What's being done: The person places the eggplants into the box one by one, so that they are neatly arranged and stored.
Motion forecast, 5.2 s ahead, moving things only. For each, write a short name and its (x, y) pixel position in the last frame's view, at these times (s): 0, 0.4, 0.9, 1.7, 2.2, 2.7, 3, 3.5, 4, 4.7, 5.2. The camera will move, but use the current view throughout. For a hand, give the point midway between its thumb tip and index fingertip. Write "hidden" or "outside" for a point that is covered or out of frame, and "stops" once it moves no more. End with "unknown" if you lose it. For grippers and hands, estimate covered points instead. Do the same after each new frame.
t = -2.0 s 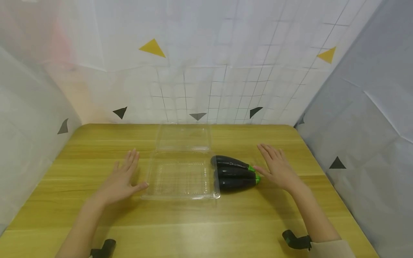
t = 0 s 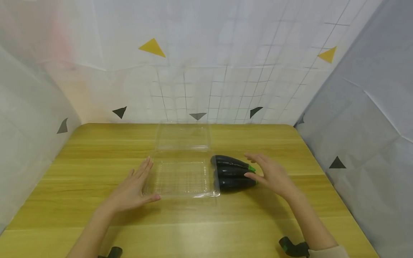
dark purple eggplant: (237, 184) (237, 184) (237, 184) (237, 185) (241, 184) (249, 179) (250, 174) (244, 170) (236, 167) (226, 163) (219, 159)
right hand: (250, 166) (248, 172) (245, 181) (244, 185) (250, 185) (257, 180) (257, 176) (250, 172) (244, 171) (235, 166) (228, 163)

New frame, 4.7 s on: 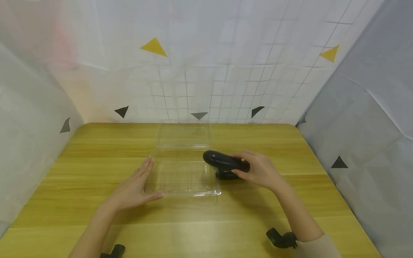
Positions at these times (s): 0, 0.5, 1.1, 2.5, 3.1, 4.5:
dark purple eggplant: (227, 162) (220, 159) (210, 157) (197, 154) (192, 154) (183, 158)
right hand: (236, 165) (229, 162) (219, 159) (208, 157) (202, 156) (191, 159)

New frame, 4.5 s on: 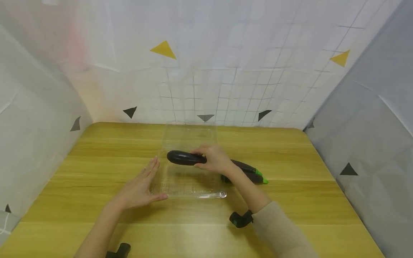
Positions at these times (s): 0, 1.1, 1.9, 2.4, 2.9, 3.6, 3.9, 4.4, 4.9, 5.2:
right hand: (197, 160) (197, 165) (204, 163) (213, 164) (222, 163) (234, 165) (240, 165) (245, 165) stops

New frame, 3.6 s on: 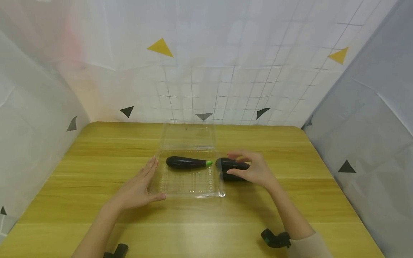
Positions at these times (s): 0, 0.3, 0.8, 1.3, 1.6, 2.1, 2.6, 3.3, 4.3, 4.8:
dark purple eggplant: (237, 178) (237, 178) (237, 178) (237, 178) (237, 178) (237, 178) (237, 178) (243, 175) (247, 176) (250, 165)
right hand: (232, 164) (238, 165) (243, 164) (244, 165) (245, 166) (245, 169) (245, 171) (245, 176) (252, 177) (255, 167)

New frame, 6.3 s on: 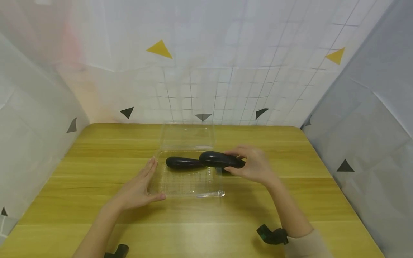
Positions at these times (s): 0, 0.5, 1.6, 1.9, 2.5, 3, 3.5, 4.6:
dark purple eggplant: (223, 161) (212, 162) (192, 166) (186, 169) (188, 175) stops
right hand: (230, 163) (218, 164) (197, 167) (192, 170) (190, 176) (195, 178) (214, 171) (248, 168)

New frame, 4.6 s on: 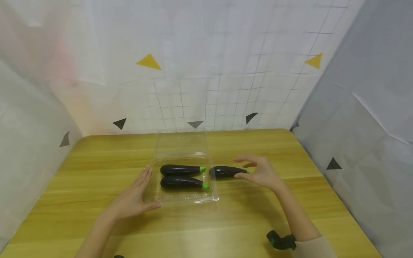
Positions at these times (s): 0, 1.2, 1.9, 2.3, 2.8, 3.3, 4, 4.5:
dark purple eggplant: (230, 172) (230, 172) (235, 161) (234, 154) (224, 154) (209, 162) (183, 182) (181, 190)
right hand: (239, 170) (239, 172) (244, 165) (244, 159) (236, 159) (221, 166) (195, 183) (193, 190)

